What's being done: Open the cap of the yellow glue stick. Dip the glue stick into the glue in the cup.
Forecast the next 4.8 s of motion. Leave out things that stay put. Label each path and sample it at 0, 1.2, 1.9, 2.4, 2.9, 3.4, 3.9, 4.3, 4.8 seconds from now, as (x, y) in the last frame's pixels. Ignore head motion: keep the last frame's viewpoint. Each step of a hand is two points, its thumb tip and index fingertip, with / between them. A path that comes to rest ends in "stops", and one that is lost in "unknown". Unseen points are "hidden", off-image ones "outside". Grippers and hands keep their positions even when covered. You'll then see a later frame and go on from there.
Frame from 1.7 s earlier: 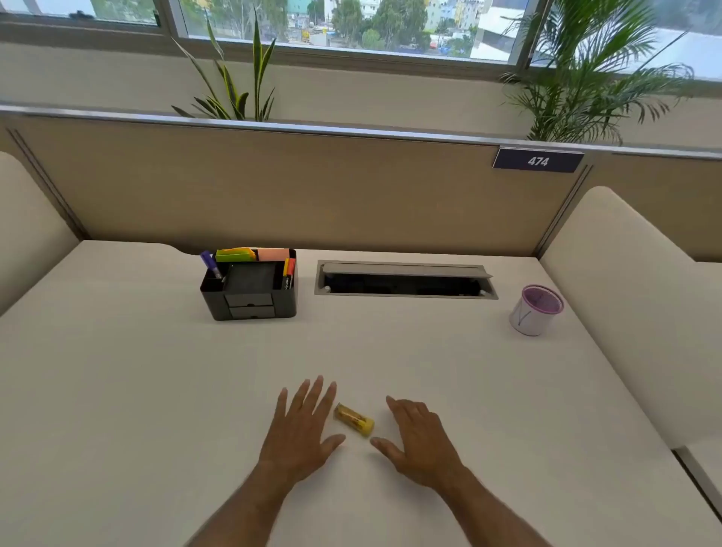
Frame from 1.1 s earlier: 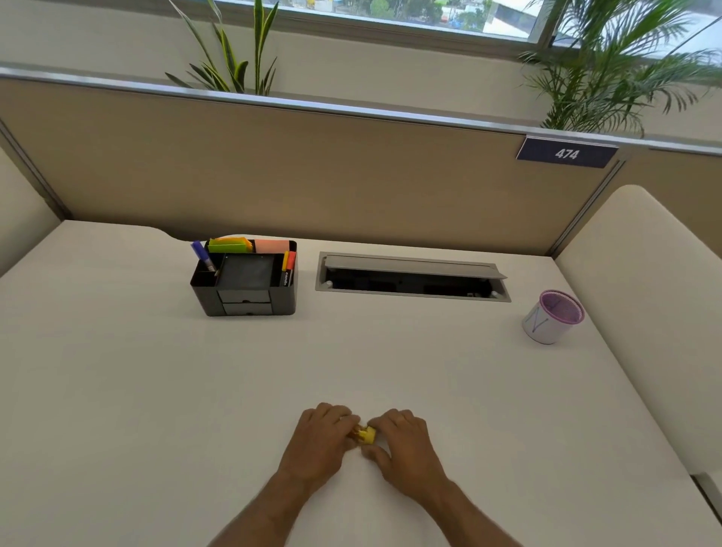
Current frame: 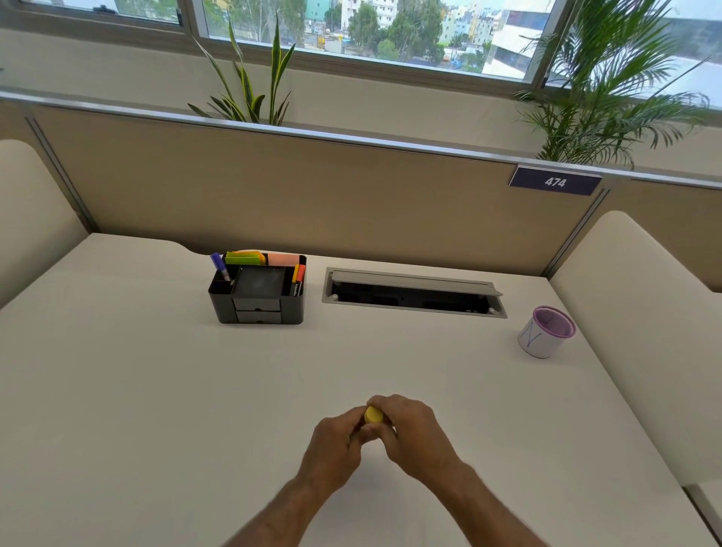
translucent yellow glue stick tube: hidden (346, 400) (366, 397) (431, 372) (555, 329) (566, 319) (561, 316) (566, 310) (531, 299)
yellow glue stick cap: (373, 414) (385, 433) (379, 443) stops
left hand: (369, 425)/(379, 421) (350, 415)/(348, 394) (377, 412)/(374, 393) (441, 386)/(426, 363) (444, 382)/(432, 344) (446, 382)/(434, 346) (446, 382)/(434, 346) (445, 381)/(434, 347) (452, 368)/(435, 333)
right hand: (373, 415)/(371, 416) (381, 439)/(385, 433) (362, 428)/(374, 393) (424, 386)/(432, 368) (547, 340)/(556, 329) (566, 321)/(574, 323) (566, 316)/(574, 301) (566, 314)/(587, 292) (538, 301)/(545, 294)

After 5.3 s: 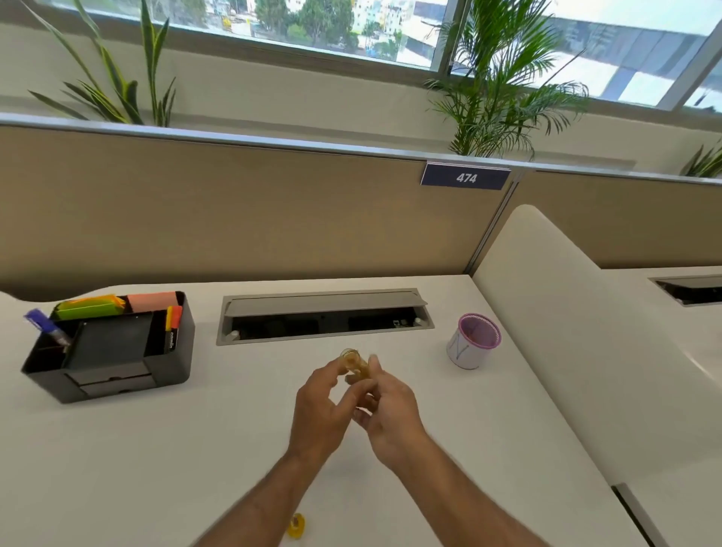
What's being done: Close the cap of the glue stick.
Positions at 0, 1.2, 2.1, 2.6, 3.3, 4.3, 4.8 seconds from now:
translucent yellow glue stick tube: (355, 363) (234, 449) (237, 464) (239, 467) (247, 457) (236, 462) (231, 466)
yellow glue stick cap: (296, 526) (291, 480) (262, 429) (265, 438) stops
left hand: (366, 380)/(357, 355) (246, 464)/(237, 442) (249, 476)/(243, 445) (245, 476)/(244, 444) (244, 467)/(247, 443) (256, 472)/(244, 449) (254, 473)/(241, 447)
right hand: (368, 360)/(348, 370) (290, 489)/(281, 474) (244, 461)/(257, 432) (255, 460)/(244, 432) (263, 462)/(250, 434) (261, 463)/(258, 429) (255, 462)/(250, 427)

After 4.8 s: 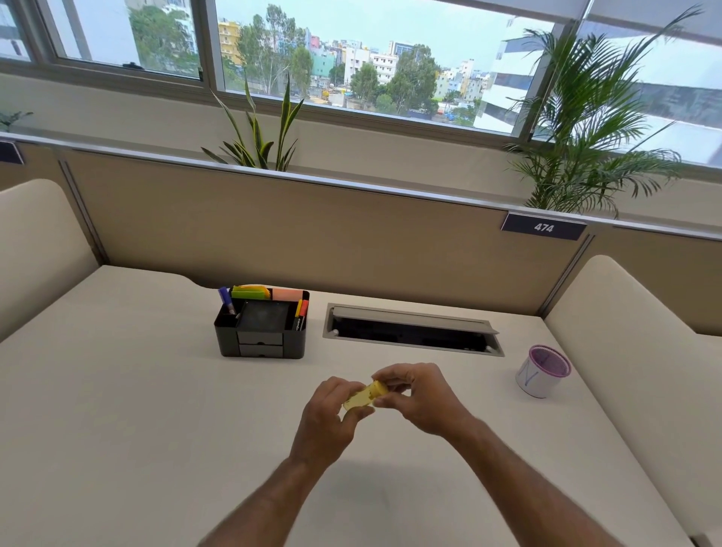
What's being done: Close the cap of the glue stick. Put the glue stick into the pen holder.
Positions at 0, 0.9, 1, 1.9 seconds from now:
translucent yellow glue stick tube: (358, 399) (293, 335) (271, 317) hidden
yellow glue stick cap: (378, 389) (306, 324) (283, 308) (229, 318)
left hand: (371, 410)/(364, 389) (294, 404)/(273, 380) (281, 401)/(260, 376) (268, 403)/(249, 381)
right hand: (376, 398)/(373, 376) (298, 327)/(300, 311) (278, 311)/(282, 295) (222, 322)/(225, 308)

